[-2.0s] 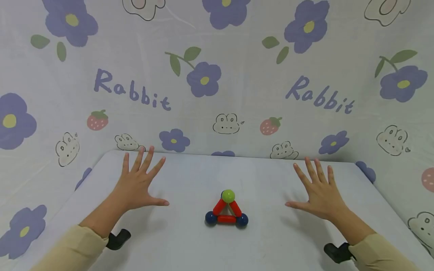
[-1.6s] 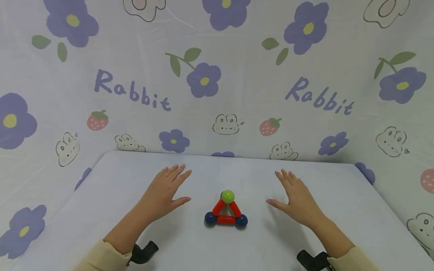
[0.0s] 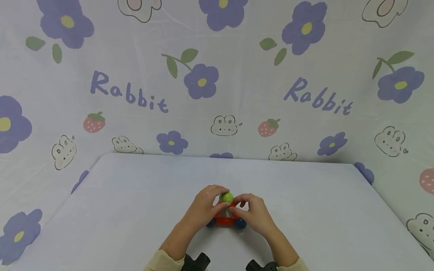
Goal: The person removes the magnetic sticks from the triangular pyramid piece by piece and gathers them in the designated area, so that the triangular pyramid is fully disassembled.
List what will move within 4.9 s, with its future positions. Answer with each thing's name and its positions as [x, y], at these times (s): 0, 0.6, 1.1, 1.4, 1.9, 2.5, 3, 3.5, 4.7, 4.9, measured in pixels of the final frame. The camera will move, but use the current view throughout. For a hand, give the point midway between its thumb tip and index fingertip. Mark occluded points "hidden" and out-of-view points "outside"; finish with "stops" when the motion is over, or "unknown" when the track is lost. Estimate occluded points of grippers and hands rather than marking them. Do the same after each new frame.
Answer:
green magnetic ball: [227, 198] [215, 192] [206, 194] [206, 197] [204, 202] stops
red magnetic stick: [218, 212] [215, 208] [213, 207] [216, 209] [216, 211] [217, 213] [217, 214] [217, 213] [212, 215] [211, 217]
dark blue magnetic ball: [211, 222] [213, 223] [221, 223] [226, 223] [228, 221] [230, 221] [230, 221] [230, 221] [229, 224] [229, 225]
magnetic stick-and-ball assembly: [231, 214] [232, 210] [237, 208] [240, 208] [241, 206] [242, 206] [242, 206] [239, 208] [244, 203] [244, 204]
left hand: [232, 192] [221, 186] [213, 187] [213, 191] [210, 195] stops
right hand: [233, 200] [244, 195] [257, 190] [266, 191] [271, 199] [270, 203] [263, 192] [231, 191] [214, 208] [213, 210]

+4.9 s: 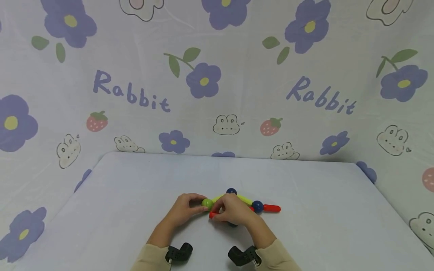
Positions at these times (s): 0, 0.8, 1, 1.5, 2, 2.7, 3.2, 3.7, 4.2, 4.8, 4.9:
green magnetic ball: [207, 204] [207, 203] [208, 203] [208, 203] [208, 204] [207, 205] [205, 202] [203, 195] [194, 180] [188, 175] [189, 175]
red magnetic stick: [214, 216] [216, 225] [215, 226] [219, 225] stops
magnetic stick-and-ball assembly: [247, 203] [247, 204] [247, 203] [241, 210] [241, 210] [241, 210] [243, 208] [243, 208] [244, 205] stops
left hand: [213, 198] [213, 197] [213, 198] [213, 198] [213, 198] [213, 199] [211, 196] [209, 189] [201, 175] [195, 171] [196, 171]
right hand: [216, 209] [217, 219] [218, 213] [219, 195] [220, 196] [220, 192] [221, 189] [231, 205] [234, 210] stops

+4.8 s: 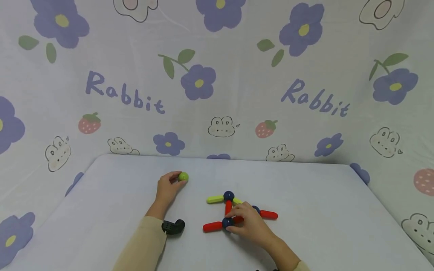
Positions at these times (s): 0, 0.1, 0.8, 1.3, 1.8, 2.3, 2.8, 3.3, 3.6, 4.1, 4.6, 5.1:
red magnetic stick: [212, 227] [212, 227] [212, 227] [212, 227] [212, 227] [211, 227] [211, 227] [211, 226] [210, 225] [192, 214] [175, 202] [164, 189]
left hand: [190, 173] [191, 173] [190, 174] [189, 183] [203, 202] [216, 219] [215, 219] [215, 218] [214, 217] [198, 208] [183, 197] [171, 185]

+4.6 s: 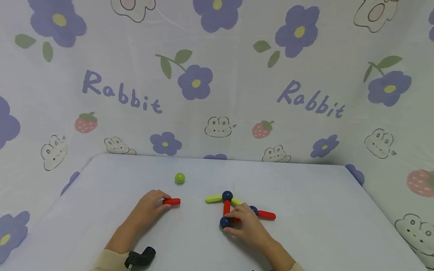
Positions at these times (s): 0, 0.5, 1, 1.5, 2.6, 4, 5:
red magnetic stick: [172, 202] [160, 189] [160, 185] stops
yellow-green magnetic stick: [214, 199] [214, 199] [214, 199] [214, 199] [207, 221] [215, 228] [214, 227]
dark blue magnetic ball: [225, 223] [226, 223] [225, 223] [226, 223] [230, 246] [259, 224] hidden
magnetic stick-and-ball assembly: [238, 207] [238, 208] [238, 207] [238, 207] [236, 224] [241, 214] [240, 211]
left hand: [180, 196] [167, 184] [168, 181] [169, 181] [212, 215] [217, 221] [216, 220]
right hand: [228, 215] [227, 216] [228, 216] [228, 216] [230, 237] [246, 216] [229, 218]

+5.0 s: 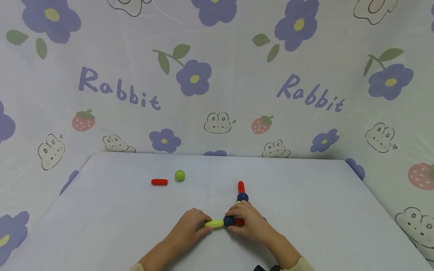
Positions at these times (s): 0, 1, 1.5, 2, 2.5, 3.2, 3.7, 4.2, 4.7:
yellow-green magnetic stick: [214, 224] [170, 199] [157, 191] stops
dark blue magnetic ball: hidden [266, 219] [266, 219] [266, 219] [265, 221] [263, 224] [248, 233] [230, 231] [221, 227]
magnetic stick-and-ball assembly: [240, 208] [242, 206] [242, 206] [242, 207] [241, 207] [243, 209] [238, 212] [232, 210] [230, 210]
left hand: [216, 217] [176, 194] [164, 187] [164, 186] [164, 185] [187, 196] [211, 213] [223, 219] [225, 219]
right hand: [230, 214] [232, 212] [232, 213] [232, 212] [235, 210] [255, 204] [245, 210] [237, 215] [232, 215]

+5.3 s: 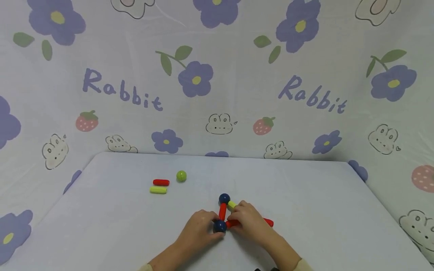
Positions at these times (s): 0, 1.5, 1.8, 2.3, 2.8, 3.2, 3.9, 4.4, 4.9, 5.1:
dark blue magnetic ball: [220, 227] [218, 226] [218, 227] [217, 226] [215, 227] [209, 216] [203, 183] [201, 177] stops
magnetic stick-and-ball assembly: [233, 210] [237, 220] [237, 221] [236, 220] [236, 219] [237, 214] [242, 213] stops
left hand: [226, 218] [224, 218] [224, 219] [222, 218] [221, 219] [215, 208] [209, 178] [208, 172] stops
right hand: [232, 217] [226, 209] [226, 210] [225, 209] [226, 206] [236, 198] [241, 196] stops

